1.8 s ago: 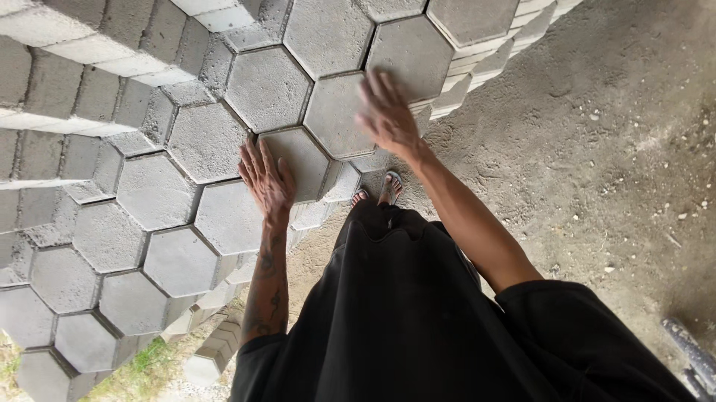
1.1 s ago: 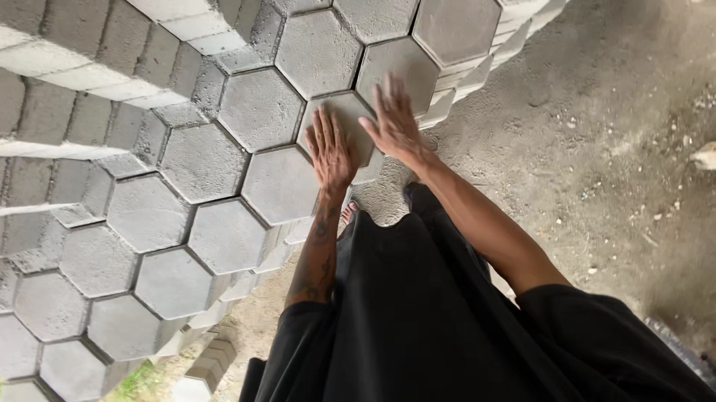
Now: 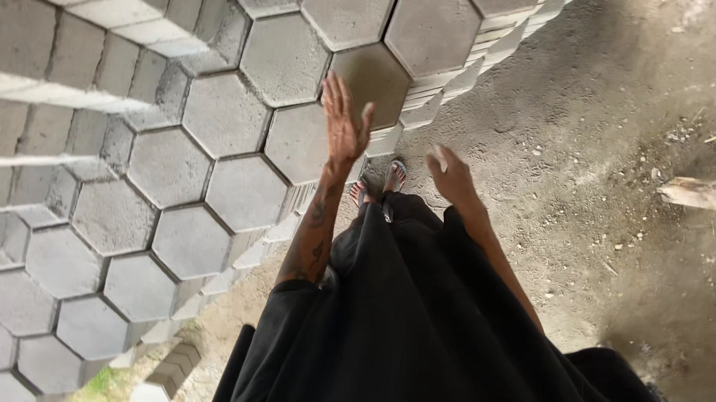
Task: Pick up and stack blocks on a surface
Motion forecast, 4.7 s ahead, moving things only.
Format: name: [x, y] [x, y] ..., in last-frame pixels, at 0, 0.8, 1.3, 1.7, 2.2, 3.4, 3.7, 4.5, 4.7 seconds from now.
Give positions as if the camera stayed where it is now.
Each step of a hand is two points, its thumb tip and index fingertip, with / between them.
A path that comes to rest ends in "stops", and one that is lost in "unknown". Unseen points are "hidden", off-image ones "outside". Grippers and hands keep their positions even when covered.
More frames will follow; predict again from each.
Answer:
left hand: [371, 103]/[340, 75] [413, 50]/[379, 30] [464, 18]/outside outside outside outside outside outside outside
right hand: [421, 155]/[433, 145] [475, 75]/[469, 68] outside outside [600, 23]/[591, 35] outside outside outside outside

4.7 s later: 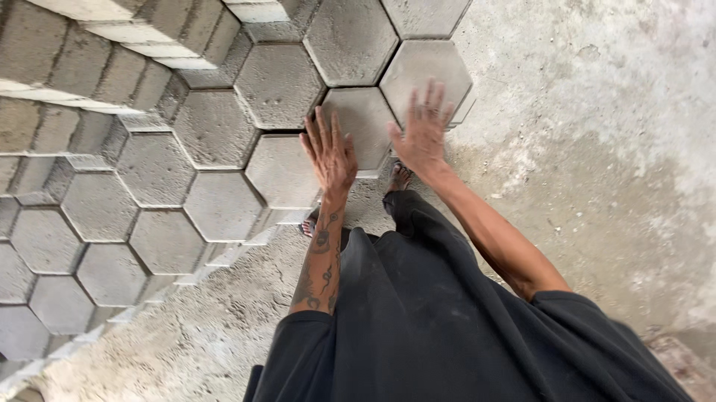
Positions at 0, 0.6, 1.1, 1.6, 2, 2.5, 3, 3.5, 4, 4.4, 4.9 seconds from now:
left hand: [351, 134]/[334, 112] [348, 135]/[334, 110] [350, 136]/[336, 110] [388, 76]/[378, 45] [403, 89]/[377, 66] [401, 49]/[372, 44] [394, 52]/[370, 43] [394, 49]/[367, 42] [393, 46]/[366, 40] [388, 51]/[364, 42] [389, 53]/[365, 44]
right hand: [390, 119]/[413, 84] [451, 72]/[489, 47] [472, 70]/[475, 79] [463, 62]/[445, 60] [453, 52]/[454, 33] outside outside outside outside [411, 30]/outside [433, 15]/outside

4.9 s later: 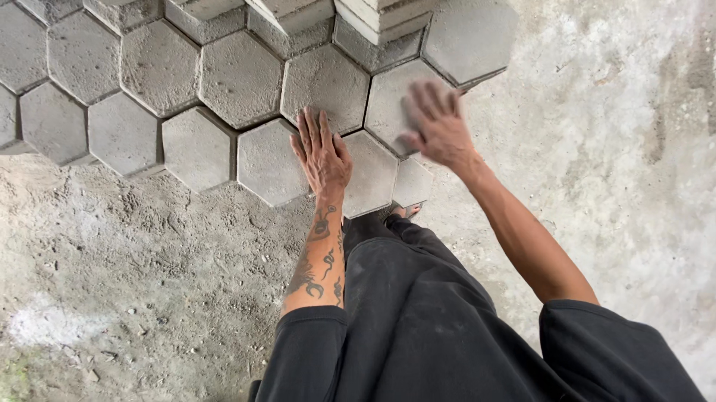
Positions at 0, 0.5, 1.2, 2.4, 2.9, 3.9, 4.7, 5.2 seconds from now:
smooth gray hexagonal paving block: [361, 173] [360, 171] [359, 182] [356, 196] [356, 196] [422, 90] [417, 70] [416, 69]
left hand: [334, 134]/[321, 111] [336, 144]/[325, 122] [331, 224]/[318, 207] [356, 258]/[313, 215] [366, 242]/[319, 207] [420, 156]/[399, 90] [416, 133]/[389, 69] [417, 133]/[392, 67]
right hand: [394, 133]/[398, 93] [402, 167]/[425, 154] [385, 196]/[400, 191] [372, 242]/[374, 181] [378, 240]/[369, 182] [447, 145]/[455, 91] [444, 118]/[450, 66] [445, 121]/[444, 37]

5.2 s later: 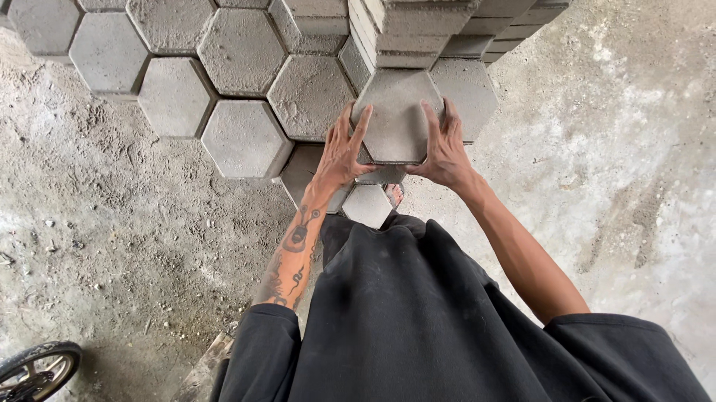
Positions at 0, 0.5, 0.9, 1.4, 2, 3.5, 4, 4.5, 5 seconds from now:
cracked gray hexagonal paving block: [311, 178] [311, 178] [311, 178] [315, 209] [316, 210] [368, 214] [406, 138] [408, 114] [412, 117]
left hand: [377, 169]/[372, 106] [347, 200]/[339, 182] [295, 194]/[285, 190] [310, 233]/[306, 227] [303, 205]/[300, 176] [342, 254]/[341, 199] [376, 191]/[374, 134] [379, 171]/[374, 113] [388, 173]/[374, 114]
right hand: [403, 169]/[423, 101] [411, 169]/[434, 139] [362, 235]/[368, 223] [323, 238]/[357, 199] [313, 242]/[346, 207] [382, 257]/[408, 204] [419, 192]/[440, 131] [417, 177]/[436, 106] [415, 175]/[438, 106]

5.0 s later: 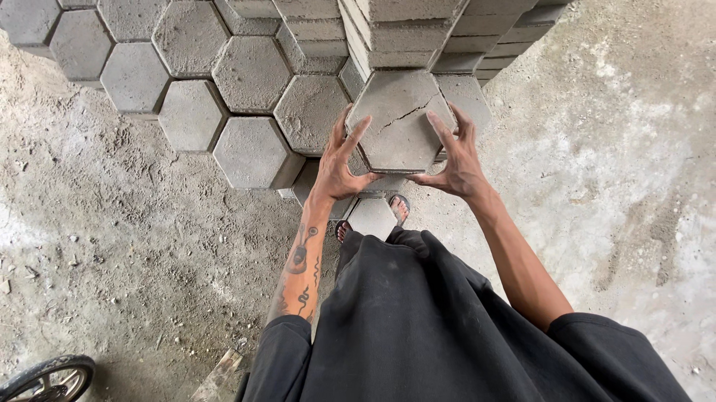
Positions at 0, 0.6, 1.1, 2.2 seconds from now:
cracked gray hexagonal paving block: [402, 121] [400, 121] [392, 134] [384, 140]
left hand: [383, 177]/[368, 120] [369, 144]/[347, 104] [350, 169]/[344, 151] [338, 146]/[335, 120]
right hand: [410, 179]/[428, 111] [409, 179]/[442, 111] [436, 158]/[479, 115] [389, 198]/[434, 141]

